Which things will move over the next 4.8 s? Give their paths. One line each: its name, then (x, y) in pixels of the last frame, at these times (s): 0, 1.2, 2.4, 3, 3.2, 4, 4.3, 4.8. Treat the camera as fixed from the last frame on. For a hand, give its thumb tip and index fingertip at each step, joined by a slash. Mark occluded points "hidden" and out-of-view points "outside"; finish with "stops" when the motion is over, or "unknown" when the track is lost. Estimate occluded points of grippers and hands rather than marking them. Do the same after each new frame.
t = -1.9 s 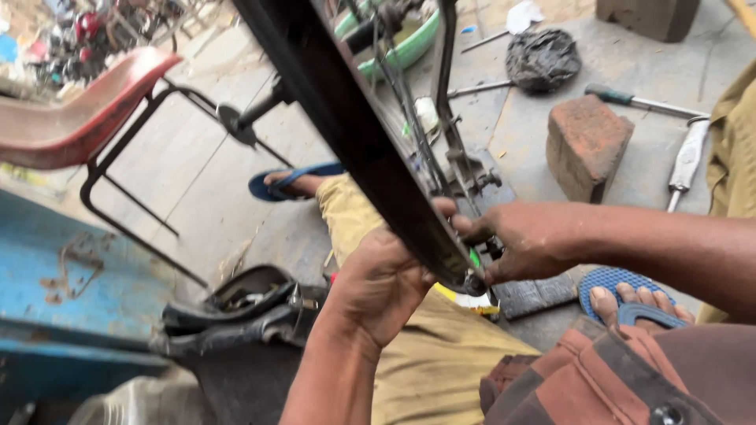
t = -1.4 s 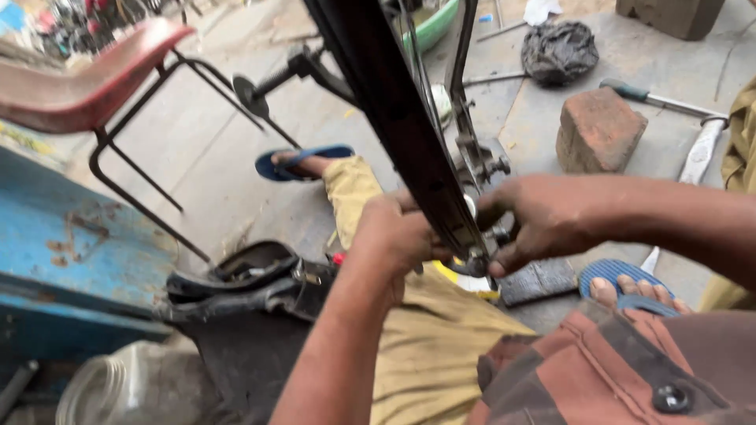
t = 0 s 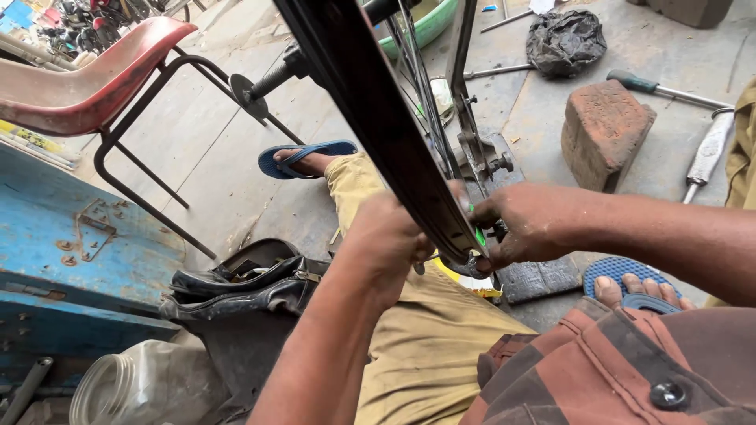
black bicycle wheel: (380, 118) (390, 125) (380, 125) (381, 148) (408, 142) (391, 129) (395, 126) (406, 128)
round metal spoke wrench: hidden (456, 189) (370, 180) hidden hidden hidden hidden hidden
left hand: (452, 198)/(457, 198) (440, 204)/(454, 169) (362, 186)/(372, 172) (213, 7)/(250, 70) (280, 66)/(303, 106) (457, 293)/(426, 252) (443, 298)/(406, 262) (399, 265)/(375, 246)
right hand: (483, 273)/(475, 233) (484, 272)/(470, 223) (497, 207)/(496, 165) (498, 188)/(513, 158) (495, 183)/(514, 157) (519, 211)/(531, 223) (512, 209)/(527, 235) (509, 219)/(512, 224)

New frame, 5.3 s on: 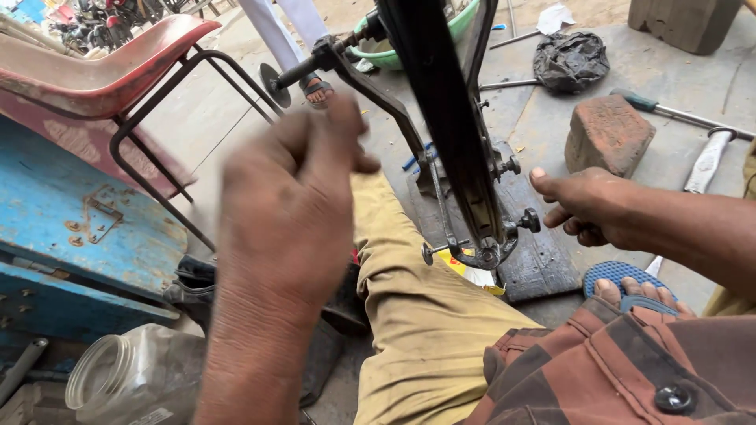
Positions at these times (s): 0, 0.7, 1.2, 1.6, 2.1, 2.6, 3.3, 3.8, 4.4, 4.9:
black bicycle wheel: (439, 112) (435, 109) (426, 110) (445, 116) (447, 114) (425, 114) (426, 109) (452, 105) (438, 98) (409, 109)
left hand: (344, 97)/(364, 152) (448, 139)/(443, 163) (472, 281)/(438, 282) (426, 131)/(416, 202) (471, 204)/(459, 209) (513, 295)/(509, 313) (362, 148)/(391, 159) (412, 40)/(421, 126) (467, 118)/(441, 139) (483, 290)/(453, 251)
right hand: (537, 172)/(547, 206) (526, 204)/(541, 223) (523, 207)/(538, 241) (530, 199)/(539, 217) (526, 208)/(538, 218) (551, 285)/(562, 274) (578, 269)/(579, 261) (565, 128)/(565, 130) (559, 131)/(560, 133) (556, 134)/(557, 139)

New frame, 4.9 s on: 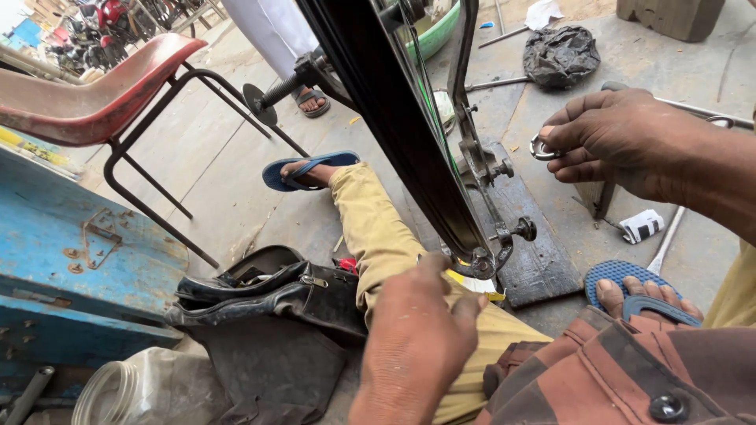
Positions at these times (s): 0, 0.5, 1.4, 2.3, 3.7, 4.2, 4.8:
black bicycle wheel: (390, 118) (396, 119) (406, 120) (382, 118) (396, 140) (422, 140) (407, 134)
round metal spoke wrench: (545, 148) (543, 149) (540, 149) (527, 158) (515, 119) hidden hidden
left hand: (476, 300)/(445, 261) (494, 278)/(466, 244) (476, 260)/(467, 261) (443, 153)/(439, 170) (438, 166)/(441, 169) (456, 174)/(467, 177) (458, 186)/(468, 194)
right hand: (545, 133)/(547, 138) (544, 133)/(545, 141) (541, 134)/(541, 141) (528, 148)/(530, 146) (514, 126)/(487, 117) (481, 203)/(479, 194) (464, 198)/(468, 201)

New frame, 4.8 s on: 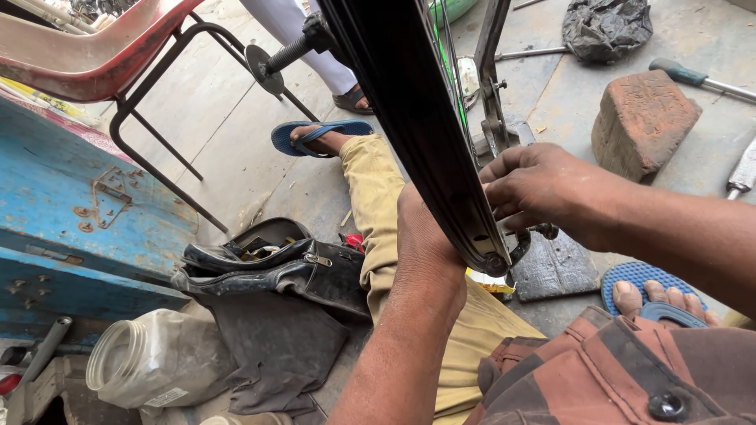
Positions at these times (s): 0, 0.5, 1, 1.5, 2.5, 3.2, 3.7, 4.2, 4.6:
black bicycle wheel: (416, 118) (415, 122) (435, 124) (440, 110) (459, 111) (296, 166) (260, 233) (397, 126) (411, 124)
round metal spoke wrench: hidden (485, 190) hidden hidden hidden (447, 284) hidden hidden hidden
left hand: (468, 178)/(478, 187) (479, 184)/(483, 189) (496, 190)/(502, 196) (506, 201)/(499, 205) (228, 65)/(235, 79) (50, 102)/(72, 112) unknown
right hand: (474, 189)/(478, 193) (482, 196)/(483, 188) (478, 199)/(488, 205) (494, 202)/(501, 201) (489, 219)/(482, 219) (446, 304)/(446, 264) (449, 335)/(450, 292) (458, 236)/(470, 215) (467, 211)/(460, 212)

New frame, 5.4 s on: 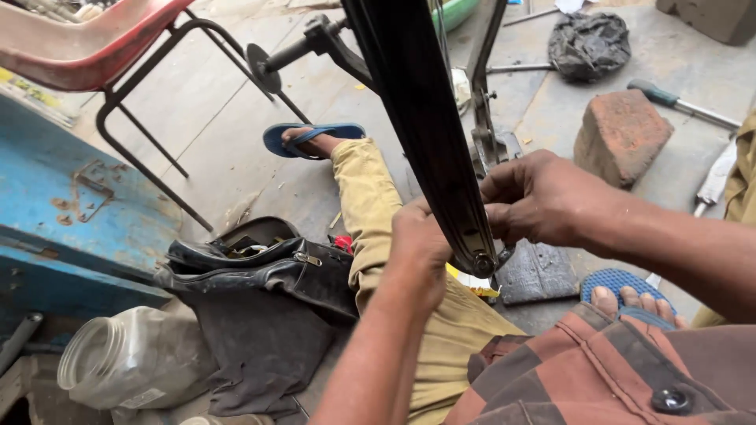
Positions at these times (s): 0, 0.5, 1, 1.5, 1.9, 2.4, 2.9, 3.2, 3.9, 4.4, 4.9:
black bicycle wheel: (423, 124) (402, 121) (401, 116) (401, 113) (398, 125) (418, 123) (421, 122) (416, 120) (387, 111) stops
round metal spoke wrench: hidden hidden (477, 206) (472, 209) (469, 212) (493, 179) hidden hidden hidden hidden hidden
left hand: (484, 212)/(476, 203) (429, 185)/(433, 179) (463, 212)/(466, 205) (472, 209)/(478, 199) (464, 209)/(460, 210) (470, 193)/(459, 196) (486, 196)/(466, 198) (481, 199)/(484, 195) (469, 210)/(466, 211) (450, 219)/(454, 217) (449, 212)/(461, 205)
right hand: (474, 219)/(477, 218) (492, 253)/(487, 228) (499, 261)/(482, 227) (497, 258)/(481, 229) (469, 220)/(471, 225) (496, 181)/(494, 170) (470, 199)/(477, 202) (482, 219)/(486, 217) (499, 250)/(481, 240) stops

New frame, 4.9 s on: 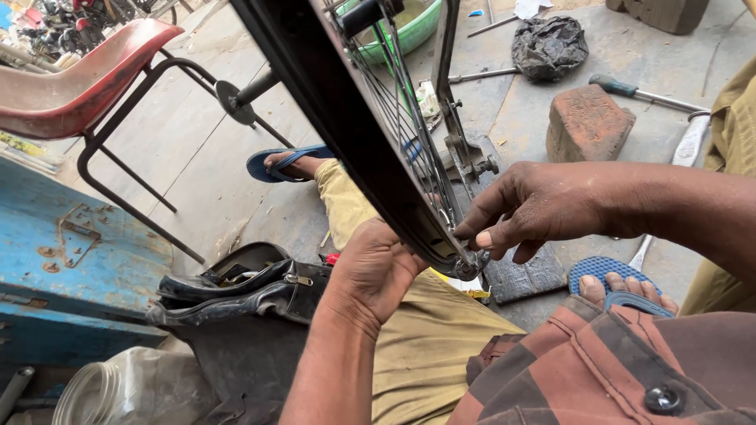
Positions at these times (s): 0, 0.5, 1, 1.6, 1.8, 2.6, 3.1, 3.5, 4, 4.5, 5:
black bicycle wheel: (348, 130) (369, 123) (355, 125) (363, 131) (393, 128) (384, 131) (364, 126) (396, 125) (363, 125) (375, 130) (370, 120)
left hand: (421, 216)/(432, 208) (433, 218)/(440, 202) (456, 208)/(446, 216) (445, 212)/(443, 228) (448, 204)/(449, 209) (443, 198)/(433, 204) (463, 215)/(457, 209) (461, 210)/(448, 208) (422, 202)/(431, 192) (434, 210)/(437, 203) (457, 201)/(445, 211)
right hand: (471, 244)/(457, 242) (477, 238)/(462, 236) (447, 226)/(448, 229) (445, 213)/(450, 214) (451, 216)/(447, 216) (450, 206)/(448, 205) (479, 229)/(478, 221) (452, 210)/(465, 225) (463, 238)/(460, 231) (466, 238)/(461, 233) (452, 230)/(444, 223)

